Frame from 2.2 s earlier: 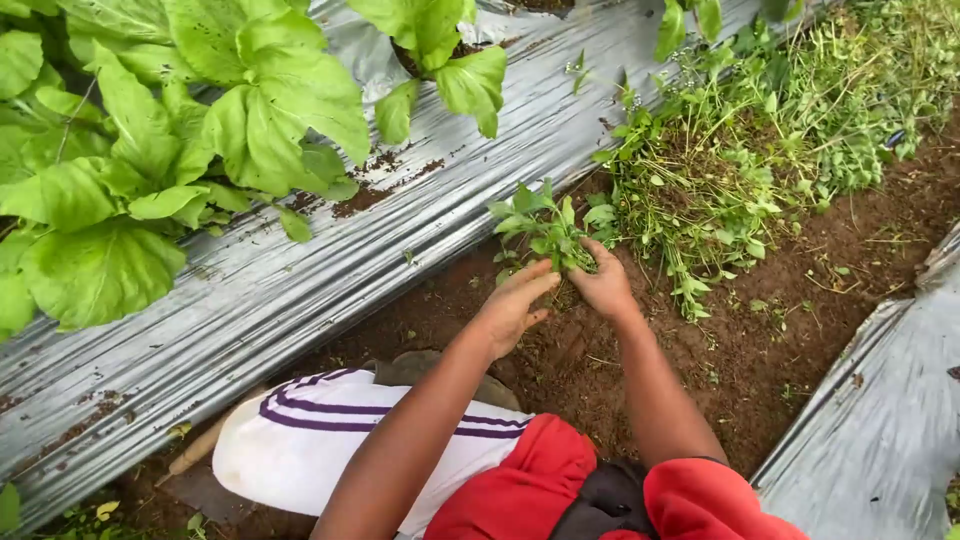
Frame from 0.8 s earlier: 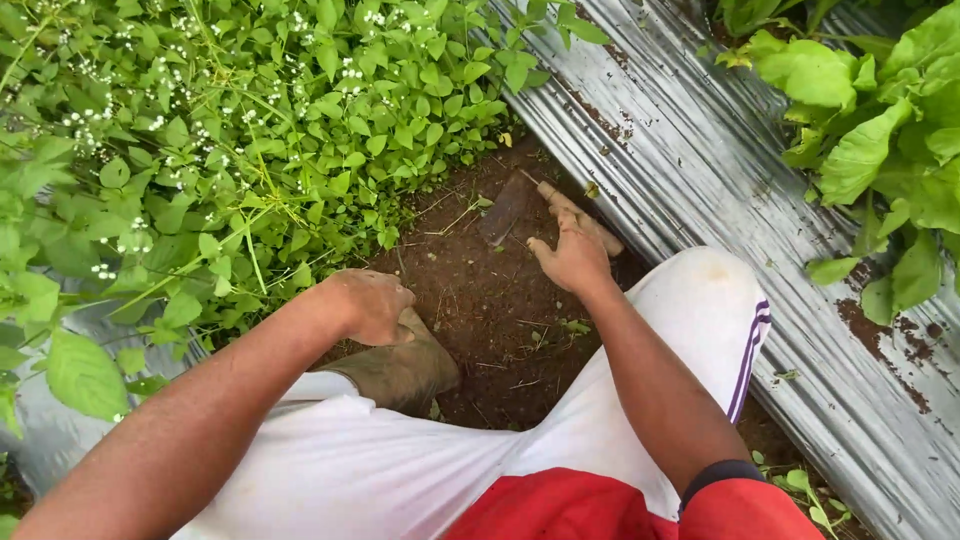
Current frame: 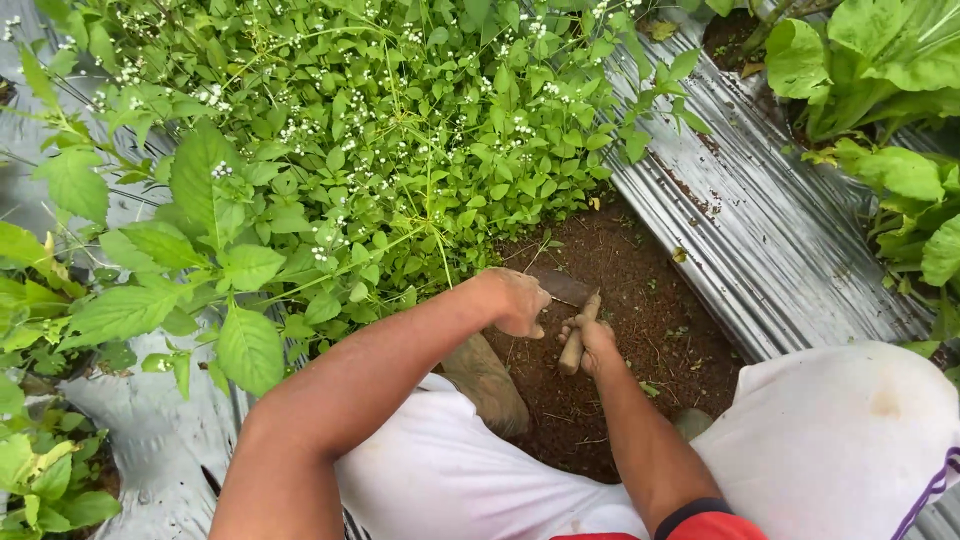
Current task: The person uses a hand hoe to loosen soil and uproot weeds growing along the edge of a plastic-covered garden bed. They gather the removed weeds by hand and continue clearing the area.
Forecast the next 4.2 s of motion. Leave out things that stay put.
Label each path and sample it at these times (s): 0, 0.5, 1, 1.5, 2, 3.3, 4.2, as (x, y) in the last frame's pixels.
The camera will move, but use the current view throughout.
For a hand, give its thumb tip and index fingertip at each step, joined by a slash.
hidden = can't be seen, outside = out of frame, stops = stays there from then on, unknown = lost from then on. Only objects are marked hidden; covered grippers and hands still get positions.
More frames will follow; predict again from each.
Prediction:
hand hoe with wooden handle: (579, 312) (602, 273) (701, 103) (664, 97) (616, 147) (612, 167) (613, 127)
tangled clump of weeds and grass: hidden hidden (577, 149) (519, 143) (517, 155) (502, 169) (503, 174)
left hand: (540, 336)/(535, 311) (594, 286)/(601, 267) (605, 207)/(612, 204) (543, 206)/(542, 179) (542, 203)/(535, 186) (533, 219)/(515, 203) (530, 221)/(515, 209)
right hand: (573, 317)/(577, 320) (583, 290)/(605, 276) (671, 120)/(696, 111) (640, 117)/(657, 112) (615, 167)/(625, 155) (627, 187)/(635, 180) (614, 150)/(617, 146)

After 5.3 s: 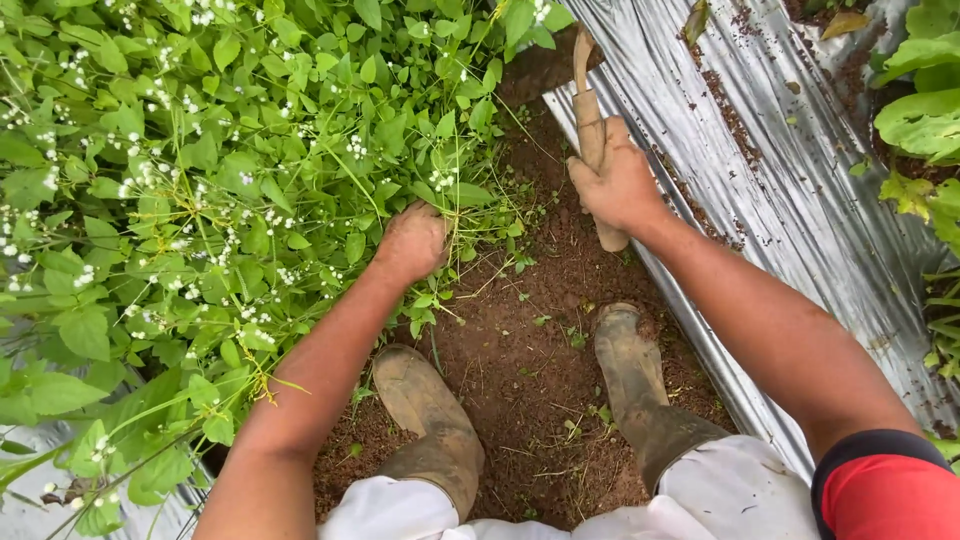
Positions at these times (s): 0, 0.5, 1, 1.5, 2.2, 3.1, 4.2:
hand hoe with wooden handle: (585, 108) (570, 157) (583, 159) (599, 132) (595, 157) (572, 168) (570, 188)
tangled clump of weeds and grass: (432, 202) (438, 201) (474, 178) (465, 180) (467, 188) (452, 187) (453, 200)
left hand: (444, 244)/(440, 238) (449, 245)/(448, 247) (489, 230)/(497, 216) (494, 238)/(493, 235) (486, 244)/(485, 244) (479, 237)/(478, 243) (458, 244)/(472, 242)
right hand: (575, 166)/(583, 148) (588, 211)/(596, 200) (591, 221)/(605, 225) (592, 205)/(608, 205) (609, 217)/(606, 213) (583, 234)/(590, 226) (598, 242)/(597, 235)

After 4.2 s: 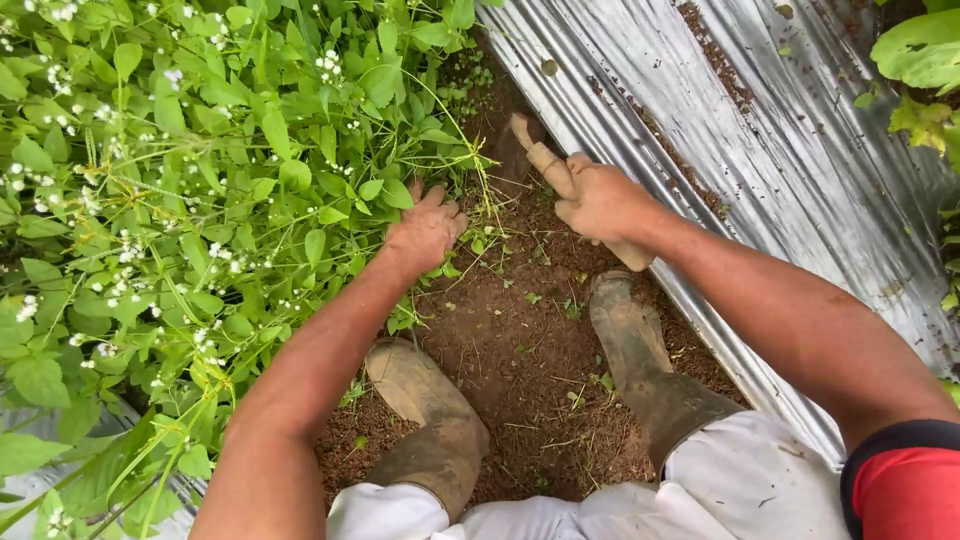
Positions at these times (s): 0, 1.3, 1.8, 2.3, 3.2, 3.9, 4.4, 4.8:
hand hoe with wooden handle: (540, 156) (566, 115) (558, 151) (563, 130) (523, 76) (501, 76) (508, 96) (503, 126)
tangled clump of weeds and grass: (420, 180) (436, 186) (394, 176) (403, 138) (367, 150) (370, 158) (372, 169) (369, 172)
left hand: (431, 227)/(446, 222) (445, 265)/(483, 223) (417, 234)/(426, 230) (412, 194)/(457, 146) (400, 193)/(414, 175) (406, 193)/(425, 179) (409, 206)/(417, 208) (400, 213)/(408, 218)
right hand: (575, 214)/(575, 204) (582, 184)/(591, 177) (570, 212)/(582, 215) (569, 190)/(581, 188) (518, 136)/(522, 118) (502, 138)/(504, 129) (509, 161)/(509, 140) (515, 190)/(522, 167)

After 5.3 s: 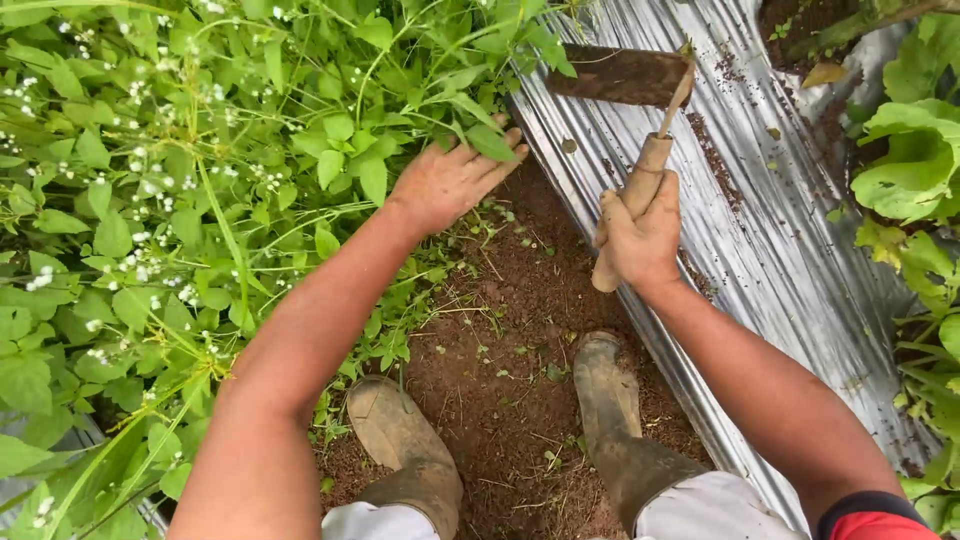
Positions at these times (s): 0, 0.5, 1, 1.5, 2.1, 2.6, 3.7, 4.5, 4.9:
hand hoe with wooden handle: (651, 138) (596, 92) (489, 77) (497, 94) (500, 117) (469, 113) (455, 35) outside (483, 3)
tangled clump of weeds and grass: (435, 153) (391, 124) (386, 143) (379, 151) (375, 164) (361, 153) (351, 154) (363, 167) (364, 170)
left hand: (449, 174)/(512, 156) (425, 139)/(424, 141) (419, 166)/(428, 163) (405, 178)/(417, 176) (396, 182)/(414, 173) (374, 132)/(452, 72) (391, 166)/(376, 159) (389, 189)/(396, 174) (388, 198)/(400, 164)
right hand: (607, 196)/(626, 183) (570, 161)/(591, 139) (505, 139)/(515, 120) (501, 164)/(513, 163) (508, 193)/(535, 182) (466, 156)/(484, 134) (450, 89)/(459, 73) (466, 42)/(481, 31) (474, 71)/(492, 61)

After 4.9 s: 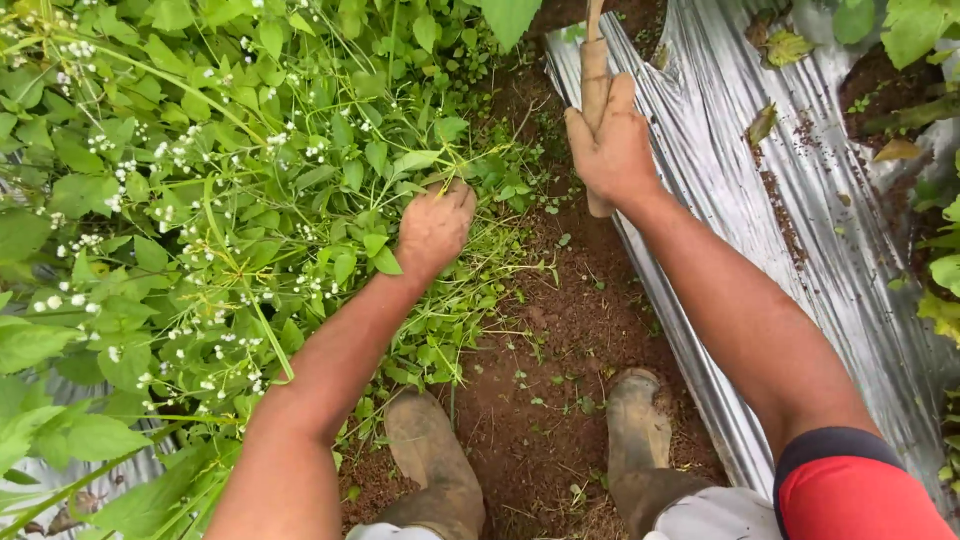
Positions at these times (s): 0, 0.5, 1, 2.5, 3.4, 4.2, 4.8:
hand hoe with wooden handle: (594, 54) (565, 115) (575, 63) (565, 105) (607, 153) (582, 146) (567, 167)
tangled clump of weeds and grass: (435, 189) (434, 193) (434, 203) (431, 224) (453, 198) (449, 225) (439, 226)
left hand: (455, 218)/(469, 187) (455, 225)/(460, 209) (456, 229)/(463, 215) (452, 252)/(457, 230) (469, 246)/(481, 194) (452, 237)/(464, 224) (456, 258)/(449, 259)
right hand: (573, 113)/(593, 106) (580, 166)/(578, 154) (570, 119)/(578, 105) (569, 166)/(576, 166) (605, 215)/(616, 206) (593, 206)/(598, 191) (584, 208)/(585, 197)

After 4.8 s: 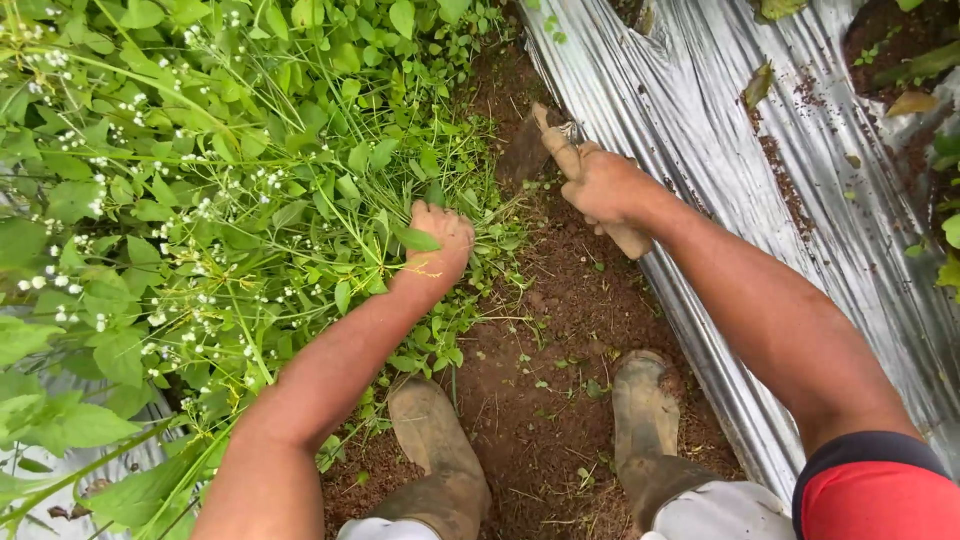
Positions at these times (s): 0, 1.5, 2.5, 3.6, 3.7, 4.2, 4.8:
hand hoe with wooden handle: (552, 141) (538, 163) (542, 109) (552, 169) (554, 134) (585, 94) (550, 149)
tangled clump of weeds and grass: (432, 210) (432, 200) (440, 204) (447, 234) (446, 228) (449, 234) (445, 237)
left hand: (450, 242)/(444, 244) (451, 232)/(456, 220) (448, 224)/(440, 215) (454, 227)/(447, 231) (447, 228)/(439, 231) (449, 281)/(471, 260) (461, 278)/(463, 274)
right hand: (570, 184)/(573, 172) (535, 214)/(547, 206) (553, 164)/(559, 151) (585, 203)/(589, 178) (585, 196)/(588, 186) (574, 156)/(587, 145) (565, 199)/(569, 188)

